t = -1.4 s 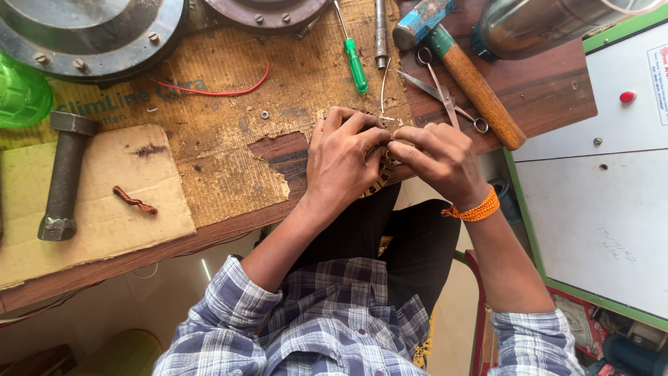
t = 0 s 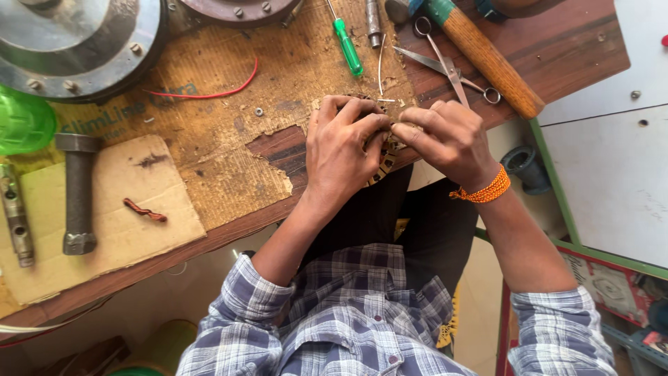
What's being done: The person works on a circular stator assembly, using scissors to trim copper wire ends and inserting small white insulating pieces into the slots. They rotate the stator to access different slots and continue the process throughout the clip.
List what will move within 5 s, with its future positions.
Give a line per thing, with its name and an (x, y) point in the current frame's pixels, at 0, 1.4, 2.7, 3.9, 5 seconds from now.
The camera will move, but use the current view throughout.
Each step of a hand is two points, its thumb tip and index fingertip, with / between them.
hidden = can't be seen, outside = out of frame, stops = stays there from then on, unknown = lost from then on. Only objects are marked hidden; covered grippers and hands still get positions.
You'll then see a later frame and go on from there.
circular slotted stator: (356, 145) (346, 145) (343, 142) stops
left hand: (384, 133)/(385, 122) (373, 138)/(374, 127) stops
right hand: (405, 133)/(396, 125) (410, 129)/(393, 116) (400, 119)/(404, 98) (385, 138)/(383, 129) (402, 127)/(412, 85)

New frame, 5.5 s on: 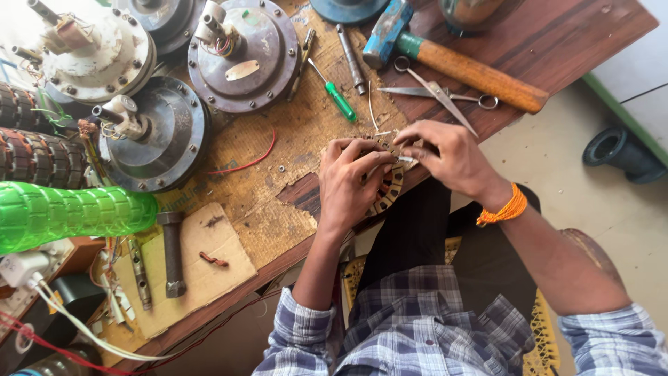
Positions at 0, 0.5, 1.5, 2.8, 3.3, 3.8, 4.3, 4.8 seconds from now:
left hand: (386, 168)/(390, 157) (387, 167)/(388, 156) (395, 167)/(395, 158) (396, 166)/(399, 156) (392, 168)/(397, 156) (400, 165)/(401, 155) stops
right hand: (405, 151)/(398, 136) (410, 160)/(397, 154) (412, 165)/(404, 156) (424, 135)/(421, 137) (410, 154)/(415, 150) (418, 154)/(400, 148) (433, 137)/(425, 154) (417, 165)/(408, 159)

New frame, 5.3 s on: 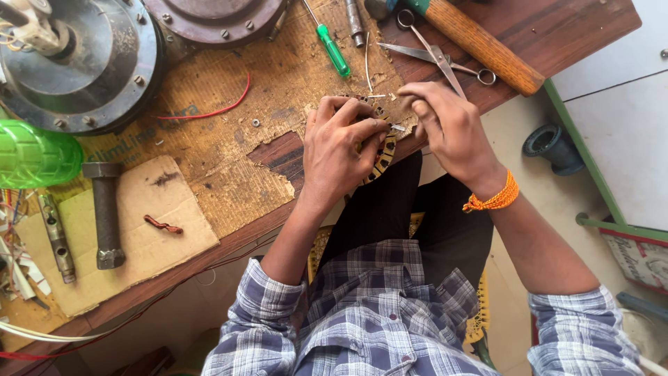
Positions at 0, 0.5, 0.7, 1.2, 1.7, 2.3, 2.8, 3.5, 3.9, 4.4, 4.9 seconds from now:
circular slotted stator: (353, 141) (351, 142) (352, 143) (350, 139) (344, 130) (344, 129) stops
small white insulating piece: (398, 127) hidden hidden hidden hidden hidden (383, 111) hidden hidden (385, 110) (384, 112)
left hand: (384, 135)/(386, 126) (380, 134)/(383, 125) (381, 133)/(382, 125) (375, 131)/(376, 118) (375, 125)/(371, 108) (376, 124)/(374, 110) (381, 128)/(376, 111) (378, 127)/(374, 112) (379, 126)/(375, 109) (379, 122)/(373, 104) (379, 129)/(375, 111)
right hand: (414, 103)/(402, 93) (395, 144)/(393, 128) (404, 131)/(394, 125) (390, 116)/(394, 111) (386, 110)/(384, 100) (390, 115)/(387, 107) (390, 111)/(387, 102) (386, 112)/(386, 105) (389, 112)/(388, 103) (392, 112)/(392, 102) (388, 116)/(388, 105)

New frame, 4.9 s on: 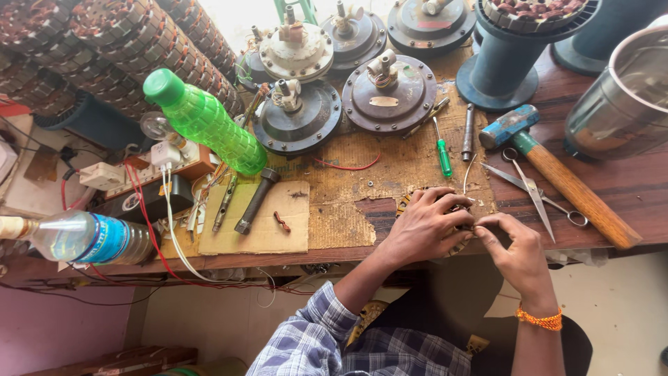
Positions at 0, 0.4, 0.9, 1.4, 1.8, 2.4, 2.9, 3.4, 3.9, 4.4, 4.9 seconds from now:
small white insulating piece: (476, 225) (475, 226) (477, 227) (480, 228) (480, 230) (480, 234) hidden hidden hidden (488, 237) (485, 237)
right hand: (479, 230)/(482, 222) (481, 226)/(483, 219) (484, 225)/(485, 221) (486, 227)/(486, 223) (484, 230)/(487, 228) (485, 235)/(490, 236) (495, 236)/(482, 228) (488, 240)/(490, 233) (487, 246)/(489, 238) (501, 230)/(502, 215) (481, 239)/(484, 233)

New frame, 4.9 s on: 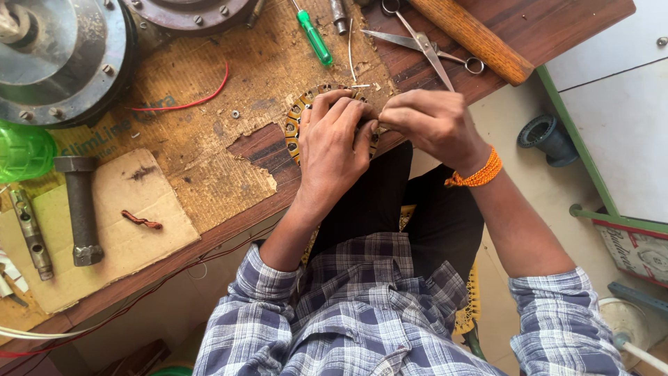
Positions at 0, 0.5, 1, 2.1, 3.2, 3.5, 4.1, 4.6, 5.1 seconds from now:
right hand: (380, 123)/(382, 114) (388, 112)/(388, 96) (383, 117)/(382, 111) (390, 117)/(389, 104) (382, 114)/(383, 116) (388, 117)/(386, 102) (404, 98)/(400, 88) (389, 117)/(387, 122) (392, 127)/(387, 121)

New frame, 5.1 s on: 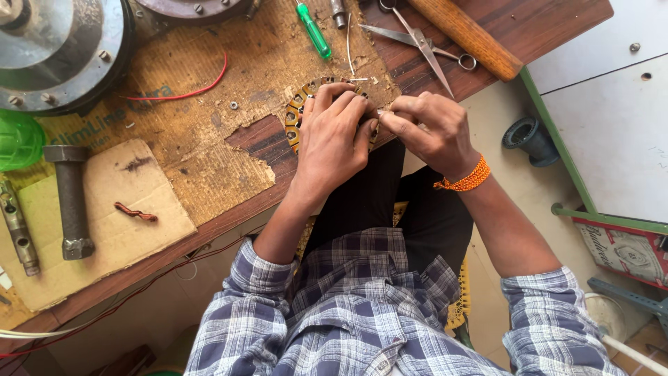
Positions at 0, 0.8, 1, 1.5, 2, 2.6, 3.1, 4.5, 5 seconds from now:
right hand: (387, 122)/(383, 115) (395, 121)/(387, 115) (385, 116)/(389, 108) (388, 121)/(388, 111) (406, 102)/(401, 86) (392, 105)/(392, 105) (384, 118)/(383, 124) (390, 115)/(385, 120) (386, 113)/(387, 112)

